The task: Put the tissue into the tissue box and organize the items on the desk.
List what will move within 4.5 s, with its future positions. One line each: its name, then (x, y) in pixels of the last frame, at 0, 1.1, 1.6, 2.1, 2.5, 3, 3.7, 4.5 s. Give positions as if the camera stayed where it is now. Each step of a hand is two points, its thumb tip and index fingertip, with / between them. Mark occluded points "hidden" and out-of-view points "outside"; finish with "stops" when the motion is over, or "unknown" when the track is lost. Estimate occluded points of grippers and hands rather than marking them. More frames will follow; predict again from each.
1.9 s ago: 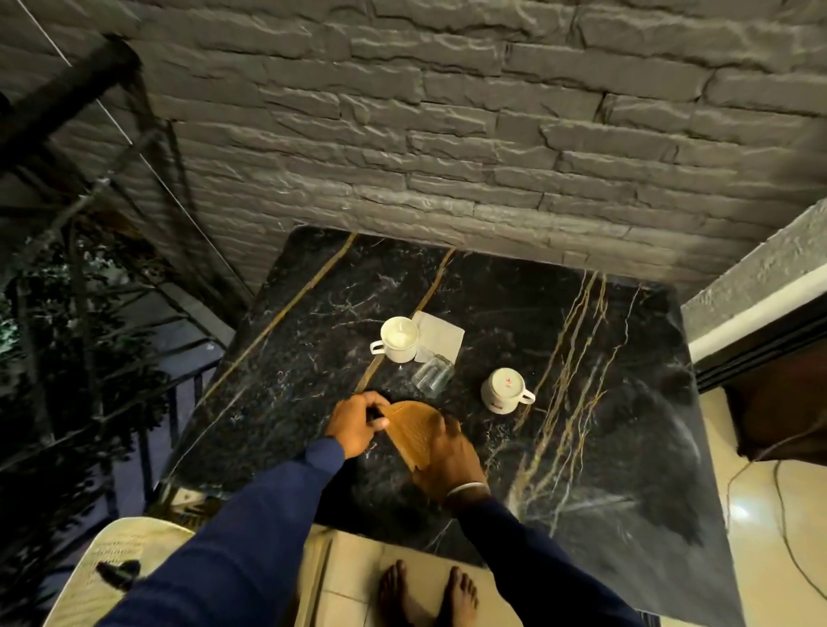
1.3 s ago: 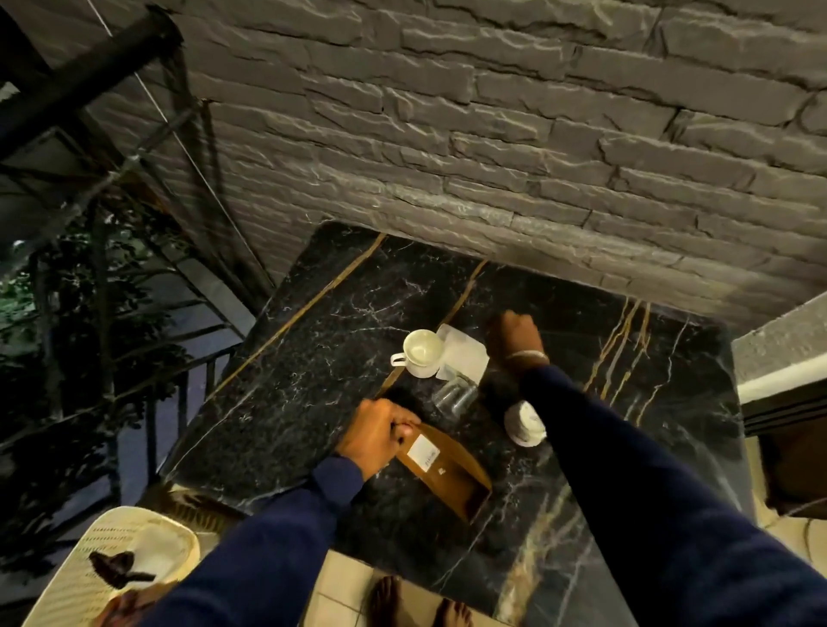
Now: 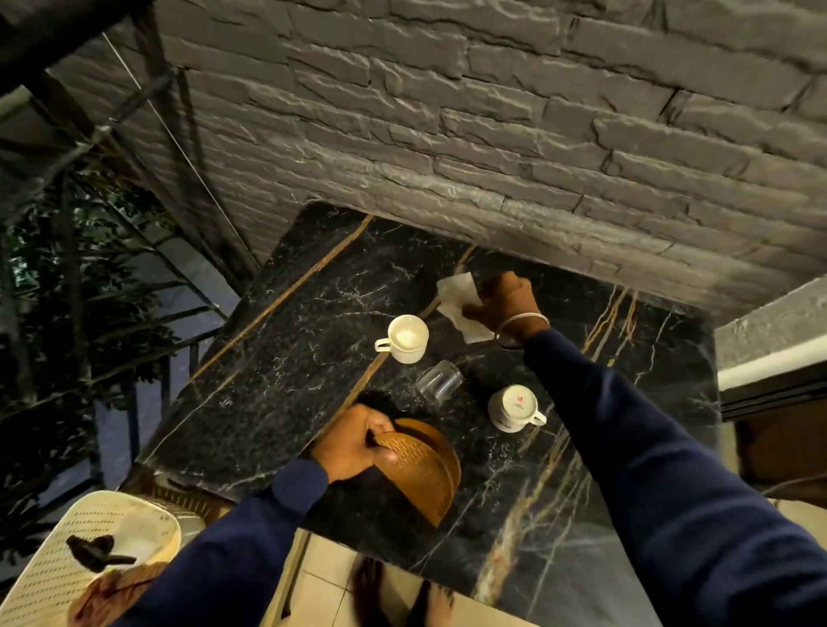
wooden tissue holder: (420, 468) (407, 447) (404, 441) (409, 438) (422, 445) (426, 447) (412, 448) (415, 455)
white tissue: (463, 306) (408, 415) (396, 428) (407, 437) (419, 442) (421, 440) (404, 451) (404, 451)
small clear glass: (439, 383) (439, 383) (439, 383) (439, 383) (439, 383) (440, 386) (440, 392) (457, 386)
left hand: (397, 458)/(397, 445) (389, 463)/(386, 434) (398, 463)/(388, 404) (399, 457)/(398, 413) (410, 461)/(413, 417) (414, 457)/(418, 416) (400, 473)/(395, 437) (236, 460)/(223, 438)
right hand: (468, 307)/(481, 291) (412, 411)/(421, 401) (400, 439)/(419, 429) (432, 423)/(436, 416) (475, 375)/(474, 364) (429, 382)/(414, 363) (426, 410)/(442, 385) (257, 382)/(270, 375)

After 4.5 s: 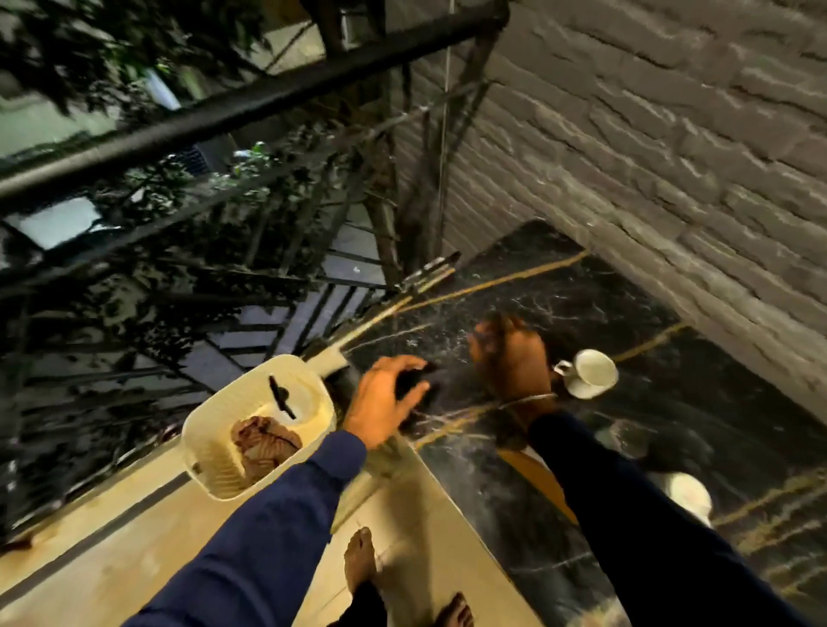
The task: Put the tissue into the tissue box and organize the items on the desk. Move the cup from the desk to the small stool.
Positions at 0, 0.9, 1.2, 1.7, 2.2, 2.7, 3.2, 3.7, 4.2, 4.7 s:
white cup: (591, 374) (591, 374) (591, 374) (591, 374) (591, 374) (591, 374) (591, 369) (445, 326) (197, 419) (215, 428)
small clear glass: (624, 440) (624, 440) (624, 440) (624, 440) (624, 440) (624, 440) (611, 434) (506, 376) (270, 375) (256, 407)
cream plastic basket: (258, 428) (243, 412) (268, 324) (488, 262) (527, 260) (519, 262) stops
white spray bottle with black trigger: (292, 399) (267, 382) (293, 295) (501, 241) (535, 242) stops
reddish striped rag: (265, 445) (228, 424) (241, 347) (462, 287) (506, 283) stops
left hand: (428, 385)/(423, 364) (166, 435)/(166, 442) (160, 341)/(165, 349) (430, 274)/(424, 278) (493, 267)/(483, 281) (581, 324)/(584, 296) (586, 394)/(610, 359) (455, 351)/(456, 306) (217, 432)/(199, 407) (223, 440)/(213, 422)
right hand: (475, 335)/(484, 335) (295, 371)/(303, 358) (330, 261)/(344, 259) (527, 188)/(549, 208) (562, 194)/(582, 206) (658, 319)/(674, 329) (603, 428)/(620, 418) (489, 380)/(512, 349) (257, 399)/(259, 363) (250, 425)/(246, 399)

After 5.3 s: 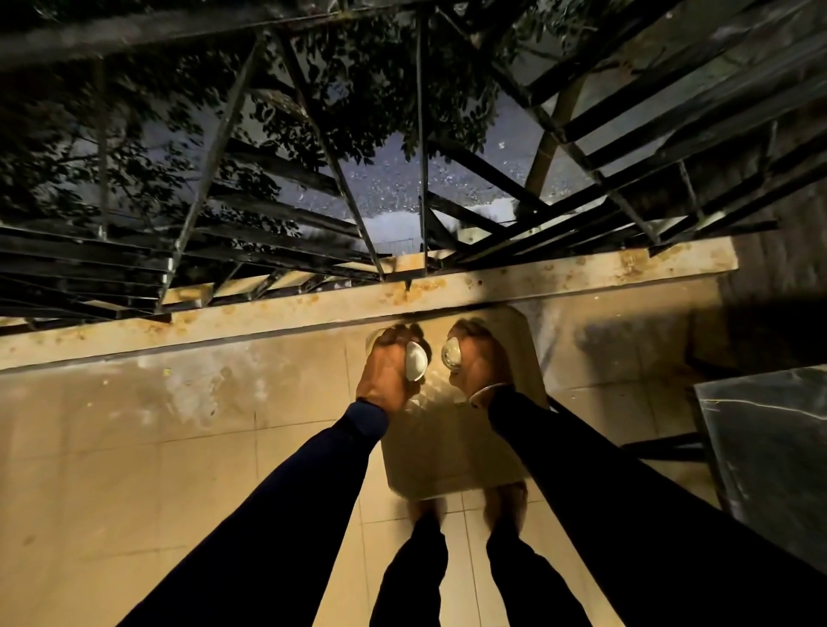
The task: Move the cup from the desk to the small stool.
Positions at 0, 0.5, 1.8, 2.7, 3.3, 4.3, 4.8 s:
wooden tissue holder: outside outside outside outside (481, 521) (421, 437) (498, 574)
white tissue: outside outside outside outside (470, 499) (418, 428) (494, 565)
white cup: hidden hidden outside outside (645, 510) (479, 437) (607, 530)
left hand: (423, 384)/(417, 342) (503, 418)/(488, 300) outside outside (486, 531)/(452, 528) (455, 443)/(407, 434) (663, 523)/(617, 450)
right hand: (449, 377)/(451, 336) (503, 392)/(548, 328) outside outside (598, 553)/(632, 466) (459, 461)/(494, 386) outside

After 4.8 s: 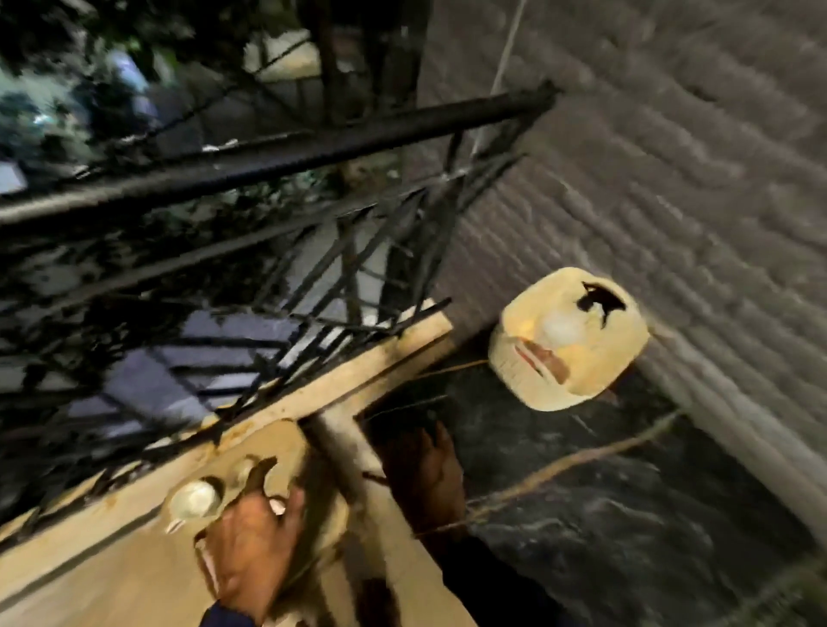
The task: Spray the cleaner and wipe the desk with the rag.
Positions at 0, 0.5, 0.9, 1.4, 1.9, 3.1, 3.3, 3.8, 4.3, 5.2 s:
white spray bottle with black trigger: (571, 321) (571, 321) (571, 321) (576, 314) (583, 310) outside outside outside outside outside
reddish striped rag: (544, 361) (544, 361) (544, 361) (533, 379) (557, 378) (688, 499) (696, 561) outside outside (722, 521)
left hand: (300, 487)/(274, 464) (529, 371)/(513, 373) (589, 344)/(583, 335) (535, 364)/(523, 342) (561, 363)/(557, 343) (701, 465)/(673, 452) (716, 522)/(679, 513) (822, 596)/(780, 570) outside (695, 553)/(717, 525)
right hand: (387, 448)/(397, 423) (645, 376)/(657, 386) (623, 321)/(628, 321) (572, 295)/(582, 307) (594, 303)/(597, 299) (795, 577)/(813, 612) outside outside outside outside

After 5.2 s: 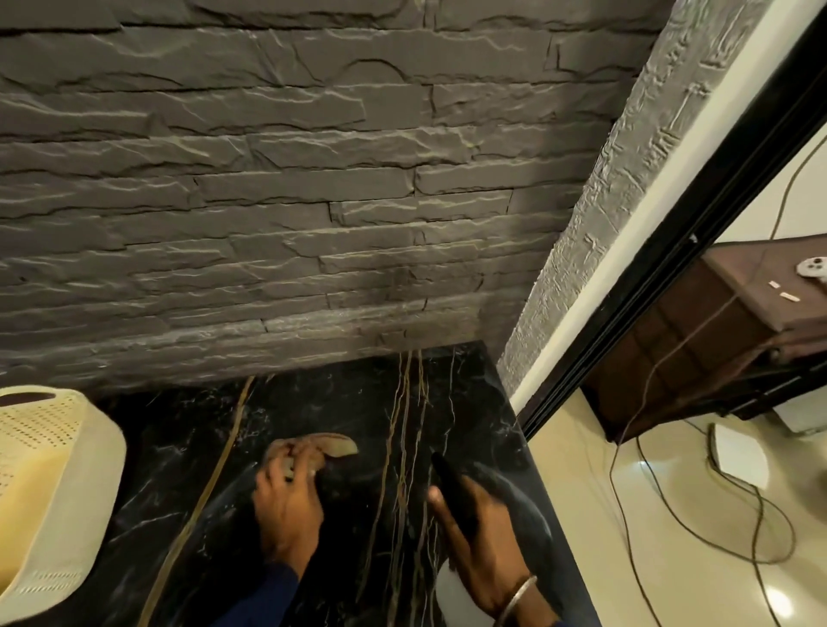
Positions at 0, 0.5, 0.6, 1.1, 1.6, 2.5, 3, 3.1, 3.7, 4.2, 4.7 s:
white spray bottle with black trigger: (463, 582) (471, 525) (487, 519) (471, 544) outside outside outside outside outside outside outside
reddish striped rag: (305, 455) (418, 354) (465, 359) (326, 382) (469, 457) (478, 546) (329, 521) (428, 512) (288, 584) outside outside
left hand: (314, 501)/(308, 460) (427, 377)/(437, 359) (474, 383)/(486, 367) (347, 413)/(338, 371) (460, 480)/(477, 457) (478, 585)/(483, 539) (355, 558)/(351, 505) (442, 556)/(452, 505) outside/(307, 561) outside outside
right hand: (432, 490)/(427, 484) (462, 456)/(451, 458) (486, 451)/(474, 453) (461, 470)/(453, 477) (455, 516)/(450, 514) outside outside outside outside outside outside

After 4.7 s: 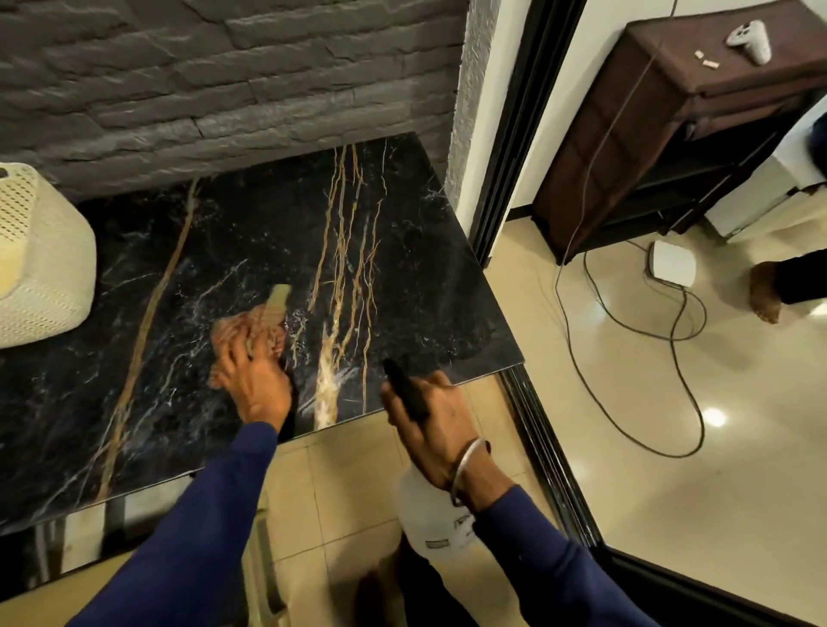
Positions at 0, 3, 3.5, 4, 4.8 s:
white spray bottle with black trigger: (438, 498) (251, 352) (256, 333) (230, 313) (224, 226)
reddish striped rag: (251, 336) hidden (169, 283) (192, 240) (203, 173)
right hand: (389, 391)/(393, 417) (147, 291)/(176, 296) (153, 263)/(187, 286) (158, 239)/(185, 265) (176, 163)/(194, 189)

